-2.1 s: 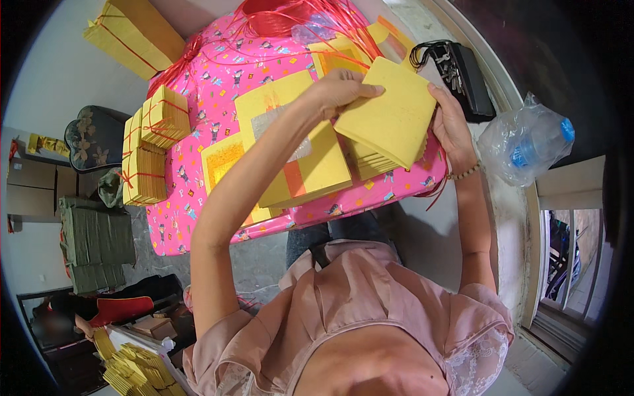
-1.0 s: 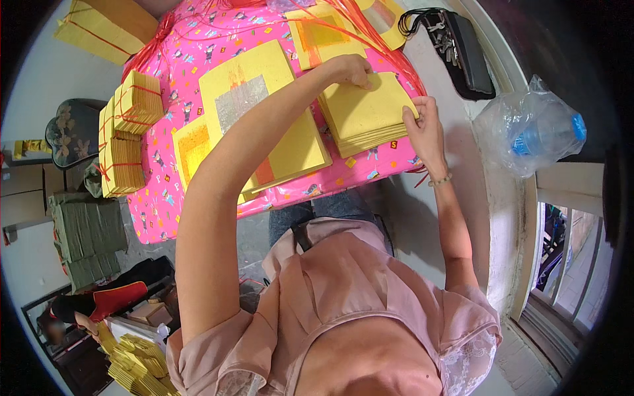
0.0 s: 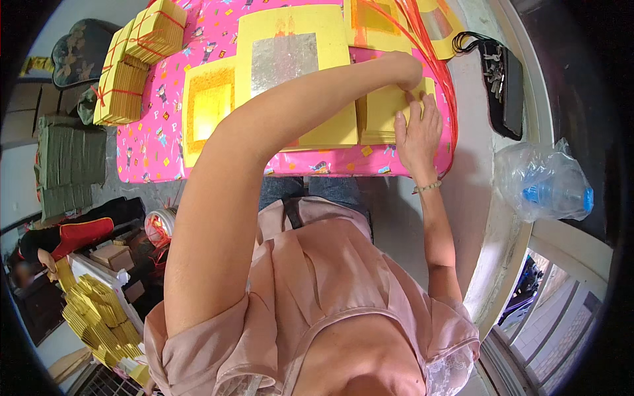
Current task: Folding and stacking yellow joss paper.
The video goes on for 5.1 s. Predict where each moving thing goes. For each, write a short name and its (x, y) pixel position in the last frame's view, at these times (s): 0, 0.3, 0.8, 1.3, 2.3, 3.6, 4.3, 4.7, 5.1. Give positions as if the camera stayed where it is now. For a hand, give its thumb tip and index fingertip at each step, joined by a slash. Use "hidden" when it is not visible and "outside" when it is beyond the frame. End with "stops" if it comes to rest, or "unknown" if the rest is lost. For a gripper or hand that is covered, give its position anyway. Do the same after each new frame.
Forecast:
large folded yellow joss paper: (391, 107) (392, 99) (396, 92) stops
left hand: (402, 94)/(403, 77) (411, 85)/(409, 66) (179, 150)/(178, 139) (189, 160)/(187, 149) (214, 161)/(191, 143) (216, 162)/(210, 152) (206, 147)/(209, 130) (182, 135)/(190, 131) (198, 146)/(200, 134)
right hand: (399, 115)/(413, 98) (405, 109)/(416, 95) (403, 115)/(402, 94) (244, 185)/(224, 165) (236, 154)/(234, 145) (231, 148)/(233, 140) (223, 153)/(215, 134) (213, 144)/(231, 102) (204, 150)/(215, 111)

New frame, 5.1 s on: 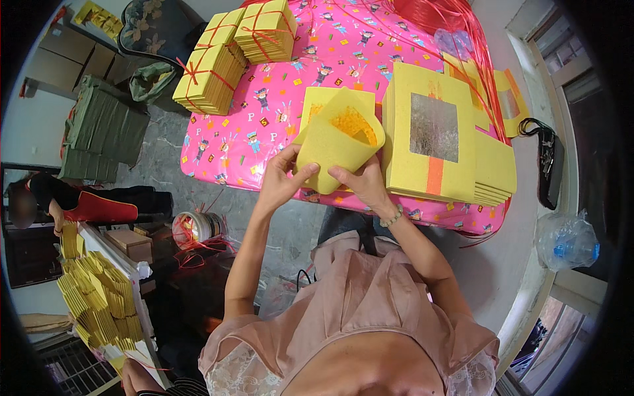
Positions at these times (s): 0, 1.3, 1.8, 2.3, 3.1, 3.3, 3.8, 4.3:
gold-foil yellow joss paper sheaf: (337, 144) (331, 169) (334, 169) (336, 168) (338, 171) (338, 171) (330, 173) (328, 172)
left hand: (315, 164)/(315, 153) (298, 146)/(316, 141) (311, 146)/(318, 141) (322, 149)/(320, 134) (321, 172)/(312, 153) (318, 172)/(309, 155) (312, 159)/(310, 144) (313, 155)/(310, 139)
right hand: (330, 171)/(341, 136) (341, 149)/(336, 141) (339, 150)/(340, 140) (339, 149)/(339, 140) (337, 173)/(350, 145) (336, 175)/(347, 146) (343, 151)/(335, 147) (339, 147)/(331, 147)

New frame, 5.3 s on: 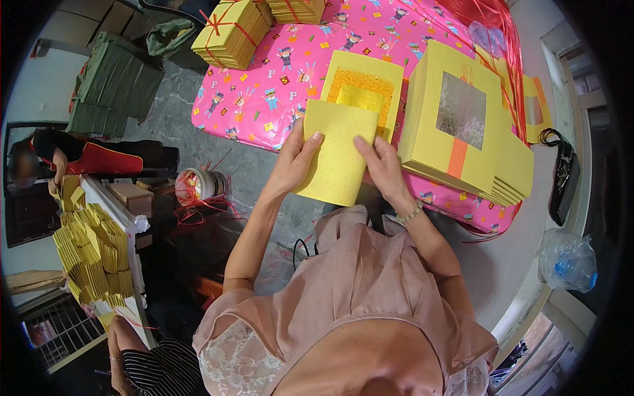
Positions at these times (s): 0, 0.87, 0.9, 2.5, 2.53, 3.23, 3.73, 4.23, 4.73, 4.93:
gold-foil yellow joss paper sheaf: (336, 152) (338, 156) (338, 157) (262, 119) (264, 116) (281, 96) stops
gold-foil yellow joss paper sheaf: (363, 91) (363, 91) (363, 91) (363, 91) (363, 91) (363, 91) (363, 91) (345, 102) (338, 106) (337, 107)
left hand: (321, 134)/(321, 114) (321, 136)/(324, 120) (321, 136)/(325, 120) (261, 107)/(264, 97) (264, 104)/(269, 93) (279, 143)/(288, 139) (271, 297)/(270, 299) (280, 308)/(278, 308) (286, 307)/(284, 307) (288, 306)/(286, 307)
right hand: (361, 135)/(353, 140) (343, 177)/(336, 175) (343, 176)/(337, 174) (364, 179)/(365, 169) (365, 175)/(366, 163) (362, 164)/(363, 144) (361, 161)/(362, 146) (365, 154)/(365, 145) (368, 150)/(367, 145) (367, 145)/(365, 139)

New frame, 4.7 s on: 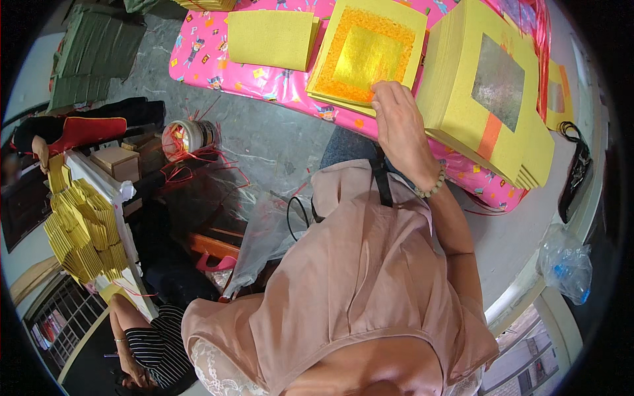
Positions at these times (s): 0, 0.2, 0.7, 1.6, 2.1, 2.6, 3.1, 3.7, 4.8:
gold-foil yellow joss paper sheaf: (369, 54) (366, 55) (371, 47) (413, 54) (371, 60) (402, 81) (428, 124) (402, 138) (372, 108)
left hand: (281, 266)/(279, 266) (283, 265)/(281, 265) (284, 251)/(281, 250) (316, 85)/(309, 56) (304, 68)/(303, 61) (318, 76)/(318, 69) (332, 99)/(317, 64) (344, 99)/(341, 69) (348, 84)/(344, 59)
right hand: (379, 106)/(379, 100) (379, 100)/(377, 92) (379, 100)/(379, 95) (375, 110)/(379, 102) (350, 130)/(373, 98) (358, 98)/(372, 71) (361, 127)/(374, 91) (365, 117)/(371, 88) (363, 103)/(367, 76)

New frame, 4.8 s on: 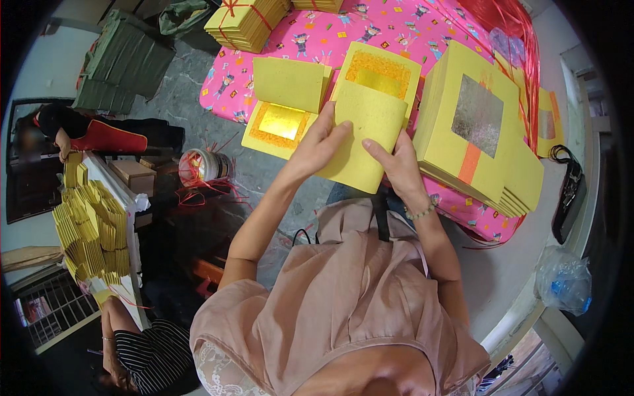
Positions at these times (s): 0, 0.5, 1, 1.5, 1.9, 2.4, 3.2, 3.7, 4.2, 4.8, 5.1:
gold-foil yellow joss paper sheaf: (361, 136) (363, 139) (363, 142) (361, 141) (361, 140) (351, 152) (342, 157) (338, 153) (308, 171) (256, 187) (258, 183)
left hand: (352, 125)/(350, 104) (343, 139)/(337, 117) (344, 140)/(337, 114) (351, 125)/(354, 112) (349, 126)/(352, 114) (335, 140)/(337, 120) (328, 143)/(329, 121) (324, 141)/(327, 123) (291, 168)/(288, 151) (239, 191)/(236, 177) (239, 188)/(238, 174)
right hand: (364, 142)/(369, 119) (361, 153)/(369, 126) (361, 155)/(370, 127) (364, 141)/(370, 123) (375, 128)/(367, 121) (384, 123)/(371, 123) (358, 161)/(353, 169) (353, 180)/(350, 185) (337, 199)/(334, 195) (304, 186)/(285, 169) (302, 148)/(284, 122)

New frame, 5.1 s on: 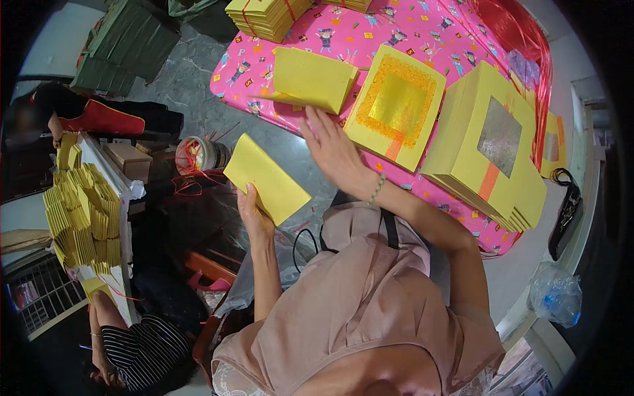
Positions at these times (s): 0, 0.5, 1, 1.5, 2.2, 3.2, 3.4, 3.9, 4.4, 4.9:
gold-foil yellow joss paper sheaf: (312, 81) (312, 77) (328, 62) (356, 66) (356, 66) (367, 65) (366, 66) (349, 76) (334, 70) (327, 76)
gold-foil yellow joss paper sheaf: (267, 179) (279, 151) (294, 103) (304, 93) (321, 85) (328, 84) (326, 84) (328, 83) (328, 77) (315, 82)
left hand: (248, 183)/(247, 168) (264, 146)/(265, 129) (295, 89)/(295, 89) (308, 86)/(311, 73) (328, 76)/(341, 65) (336, 81)/(345, 66) (332, 81)/(347, 65) (330, 77)/(324, 42) (333, 77)/(298, 50) (316, 79)/(283, 65)
right hand: (318, 147)/(304, 118) (338, 106)/(341, 93) (341, 104)/(340, 86) (376, 128)/(376, 103) (375, 136)/(376, 114) (373, 137)/(374, 115) (374, 137)/(374, 115) (360, 121)/(360, 101) (338, 108)/(338, 102) (328, 109)/(329, 106)

